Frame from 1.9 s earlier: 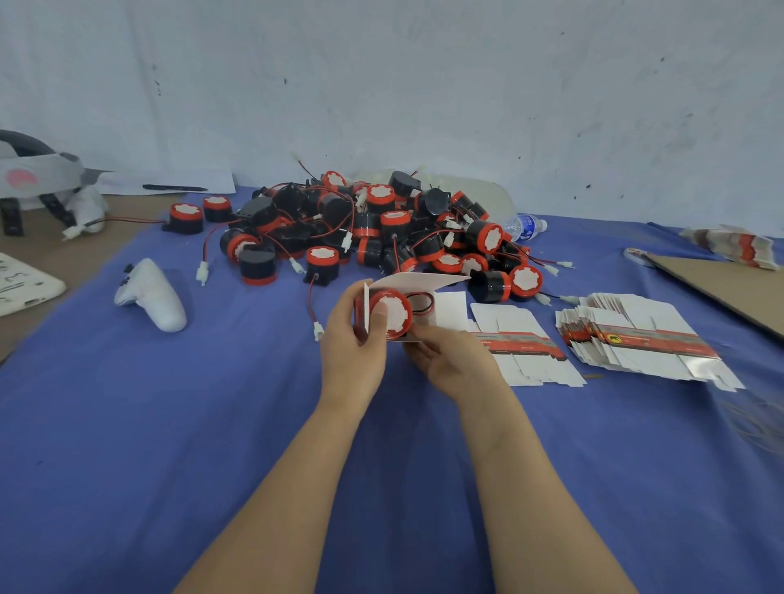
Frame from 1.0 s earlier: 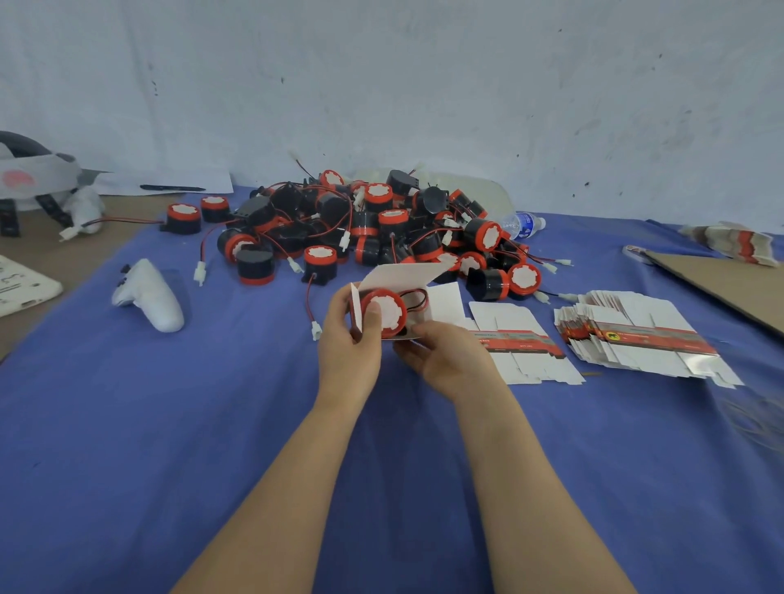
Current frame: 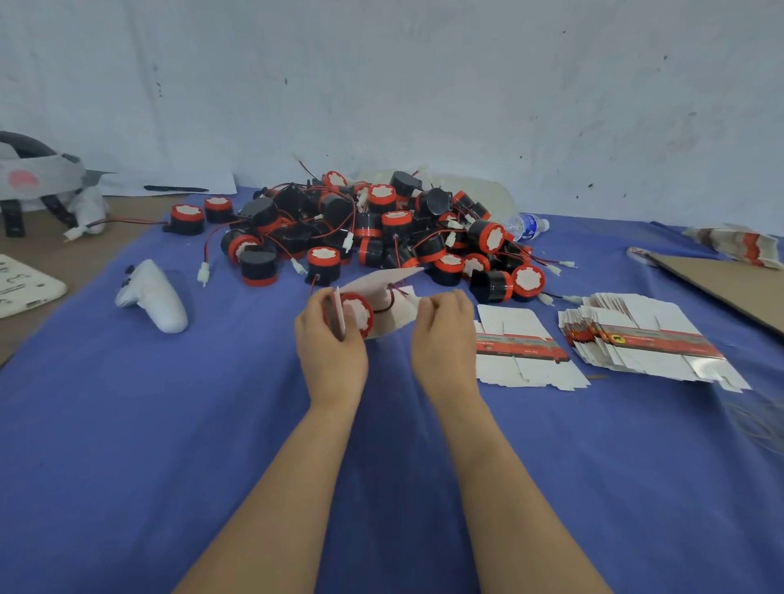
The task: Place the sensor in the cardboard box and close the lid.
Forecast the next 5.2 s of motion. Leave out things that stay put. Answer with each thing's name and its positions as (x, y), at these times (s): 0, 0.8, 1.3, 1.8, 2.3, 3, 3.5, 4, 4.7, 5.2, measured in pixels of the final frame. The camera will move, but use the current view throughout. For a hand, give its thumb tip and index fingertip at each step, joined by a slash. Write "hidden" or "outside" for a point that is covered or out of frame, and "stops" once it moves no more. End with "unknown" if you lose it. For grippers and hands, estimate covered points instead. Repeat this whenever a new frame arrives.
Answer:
red and white cardboard box: (377, 306) (404, 312) (403, 311) (416, 313) (417, 313) (393, 319) (410, 326) (397, 319) (399, 321) (405, 320)
red and black round sensor: (355, 315) (390, 315) (390, 319) (409, 317) (406, 320) (393, 328) hidden hidden hidden hidden
left hand: (344, 304)/(336, 284) (374, 310)/(367, 278) (379, 305)/(372, 284) (393, 305)/(390, 280) (394, 290)/(398, 279) (364, 306)/(367, 289) (391, 301)/(401, 308) (382, 297)/(383, 287) (379, 300)/(384, 290) (393, 315)/(371, 269)
right hand: (426, 301)/(420, 314) (418, 313)/(402, 299) (423, 304)/(409, 290) (431, 298)/(474, 295) (424, 305)/(445, 306) (408, 306)/(417, 286) (428, 323)/(415, 297) (409, 313)/(404, 281) (413, 304)/(409, 288) (418, 297)/(414, 293)

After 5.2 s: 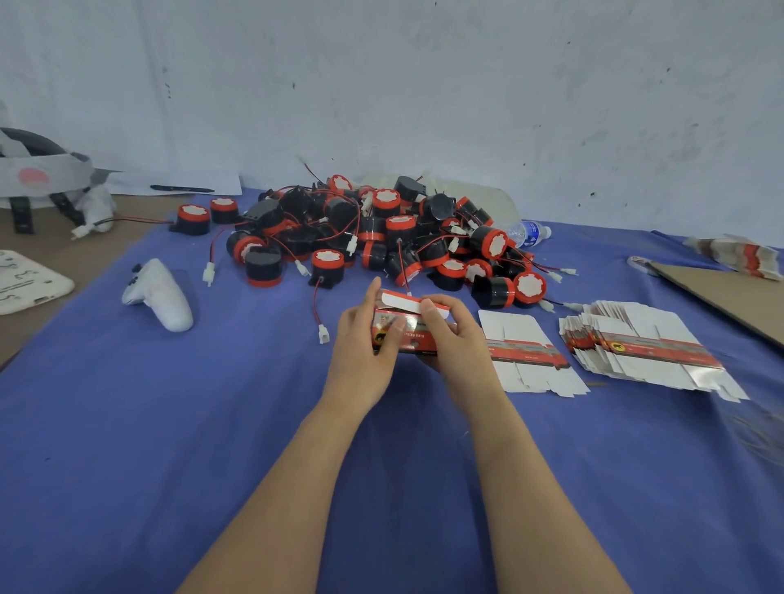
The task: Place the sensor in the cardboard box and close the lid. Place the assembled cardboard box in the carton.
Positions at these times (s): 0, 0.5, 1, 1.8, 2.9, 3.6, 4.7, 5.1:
red and white cardboard box: (408, 323) (401, 332) (398, 330) (397, 326) outside hidden hidden hidden
red and white cardboard box: (522, 353) (522, 353) (522, 353) (522, 353) (522, 353) (522, 353) (509, 276) (455, 244)
left hand: (396, 318)/(375, 273) (384, 308)/(368, 276) (379, 306)/(384, 292) (373, 308)/(366, 280) outside (546, 313)/(528, 311) (477, 269)/(480, 271) (433, 252)/(417, 229)
right hand: (421, 302)/(417, 298) (405, 310)/(401, 309) (413, 304)/(413, 291) (409, 312)/(416, 289) unknown

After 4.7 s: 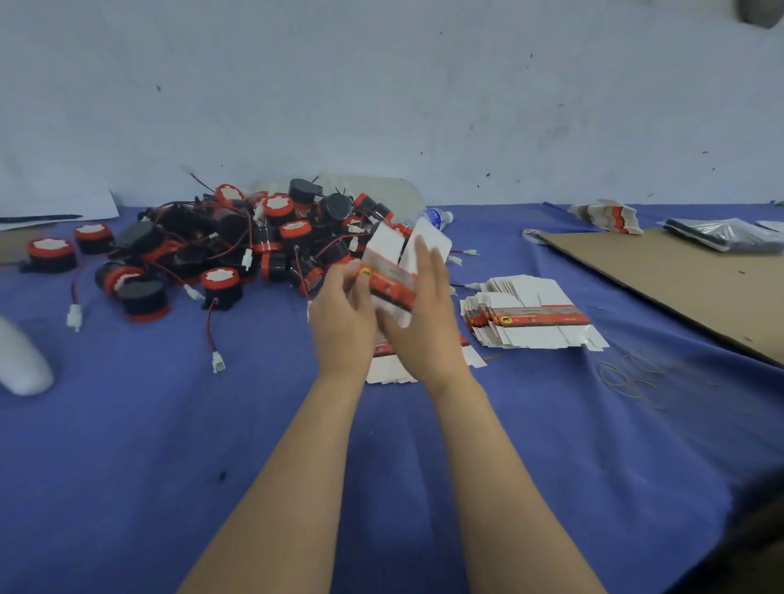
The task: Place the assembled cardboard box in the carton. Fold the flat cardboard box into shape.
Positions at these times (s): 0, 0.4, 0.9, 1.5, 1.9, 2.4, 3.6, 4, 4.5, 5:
red and white cardboard box: (398, 272) (341, 249) (304, 300) (285, 311) (305, 319) (288, 325) (298, 327) (313, 326) (318, 325) (309, 332)
left hand: (359, 272)/(364, 274) (308, 265)/(291, 241) (264, 341)/(253, 305) (231, 330)/(225, 319) (277, 317)/(286, 306) (251, 328)/(233, 296) (270, 327)/(253, 297) (285, 310)/(272, 288) (297, 323)/(276, 288) (277, 342)/(268, 298)
right hand: (383, 301)/(418, 235) (354, 271)/(388, 229) (316, 333)/(342, 292) (287, 352)/(310, 292) (341, 318)/(328, 336) (324, 328)/(305, 344) (311, 322)/(307, 309) (317, 328)/(310, 329) (328, 322)/(320, 314) (322, 333)/(330, 313)

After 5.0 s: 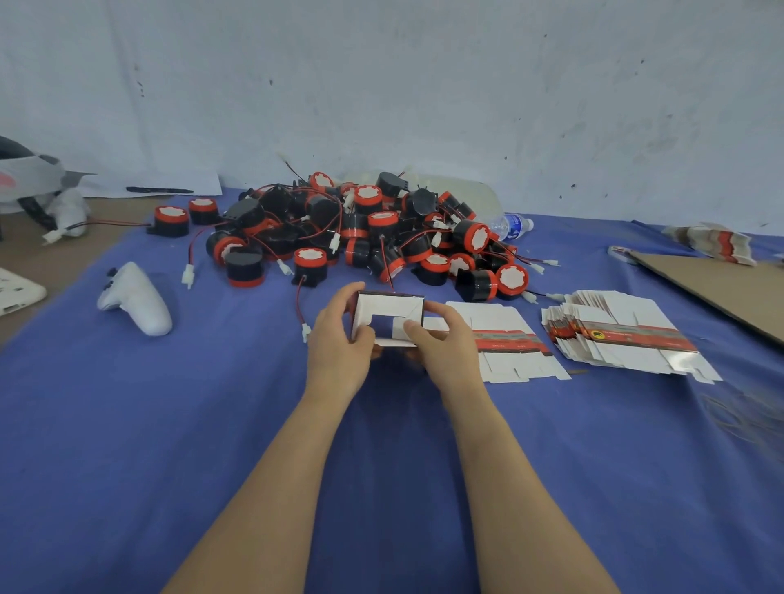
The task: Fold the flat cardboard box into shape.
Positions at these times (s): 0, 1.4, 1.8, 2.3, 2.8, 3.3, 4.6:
red and white cardboard box: (388, 318) (381, 325) (386, 327) (390, 310) (396, 314) (401, 296) (382, 318)
left hand: (365, 321)/(362, 278) (363, 322)/(353, 301) (365, 320)/(365, 297) (363, 303)/(365, 287) (373, 312)/(374, 289) (372, 303)/(379, 289) (374, 293)/(366, 321)
right hand: (408, 319)/(417, 300) (408, 312)/(409, 304) (410, 312)/(418, 297) (405, 302)/(410, 287) (405, 312)/(418, 296) (411, 296)/(413, 284) (366, 351)/(365, 343)

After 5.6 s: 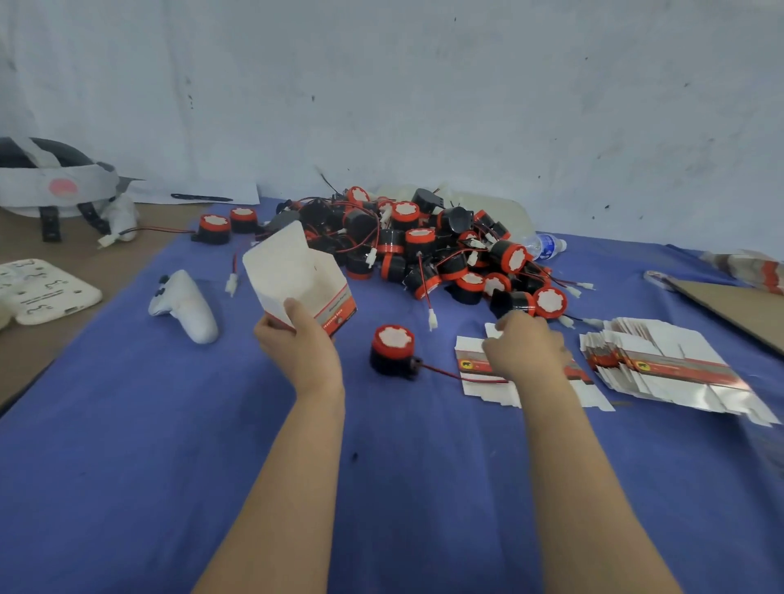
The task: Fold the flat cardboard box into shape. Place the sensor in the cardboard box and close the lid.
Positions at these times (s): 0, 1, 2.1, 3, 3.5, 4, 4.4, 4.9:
red and white cardboard box: (309, 291) (414, 347) (427, 345) (429, 351) (427, 350) (442, 345) (415, 334) (419, 336)
red and black round sensor: (393, 349) (410, 316) (423, 341) (427, 345) (420, 351) (428, 350) (406, 343) (411, 344)
left hand: (290, 301)/(287, 310) (375, 315)/(393, 339) (424, 330)/(415, 332) (399, 329)/(408, 338) (428, 343)/(405, 343) (431, 342)/(413, 323) (405, 333)/(389, 325) (411, 337)/(399, 326)
right hand: (493, 341)/(499, 334) (398, 330)/(423, 282) (451, 328)/(436, 323) (424, 343)/(442, 343) (450, 338)/(444, 339) (519, 313)/(521, 312) (487, 309)/(488, 315) (438, 317)/(444, 330)

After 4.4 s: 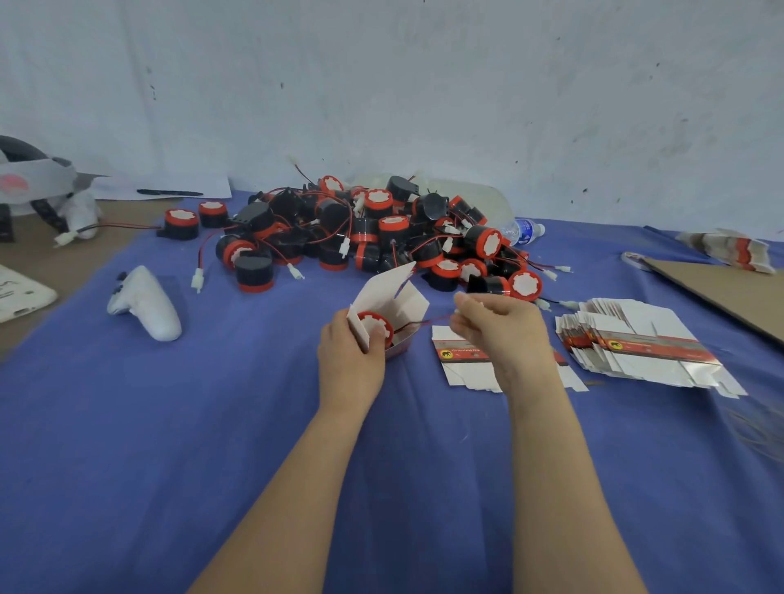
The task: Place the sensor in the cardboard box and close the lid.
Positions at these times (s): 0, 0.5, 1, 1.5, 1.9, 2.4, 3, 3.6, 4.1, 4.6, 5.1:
red and white cardboard box: (386, 322) (391, 324) (402, 323) (404, 325) (401, 327) (387, 324) (387, 343) (379, 341) (406, 339) (402, 342) (392, 335)
red and black round sensor: (375, 331) (381, 332) (394, 331) (394, 331) (395, 330) (374, 329) (384, 341) hidden hidden hidden hidden
left hand: (375, 321)/(360, 314) (381, 325)/(370, 315) (394, 326)/(382, 315) (393, 331)/(374, 307) (395, 326)/(379, 311) (381, 319)/(359, 317) (353, 330)/(360, 317) (341, 320)/(338, 307) (410, 333)/(398, 316) (389, 329)/(390, 309) (382, 332)/(392, 311)
right hand: (456, 293)/(457, 299) (407, 304)/(414, 317) (430, 324)/(419, 312) (443, 299)/(444, 277) (418, 314)/(408, 308) (399, 320)/(400, 342) (411, 304)/(419, 286) (391, 321)/(386, 329) (427, 330)/(417, 333) (420, 322)/(419, 306) (417, 318)/(412, 309)

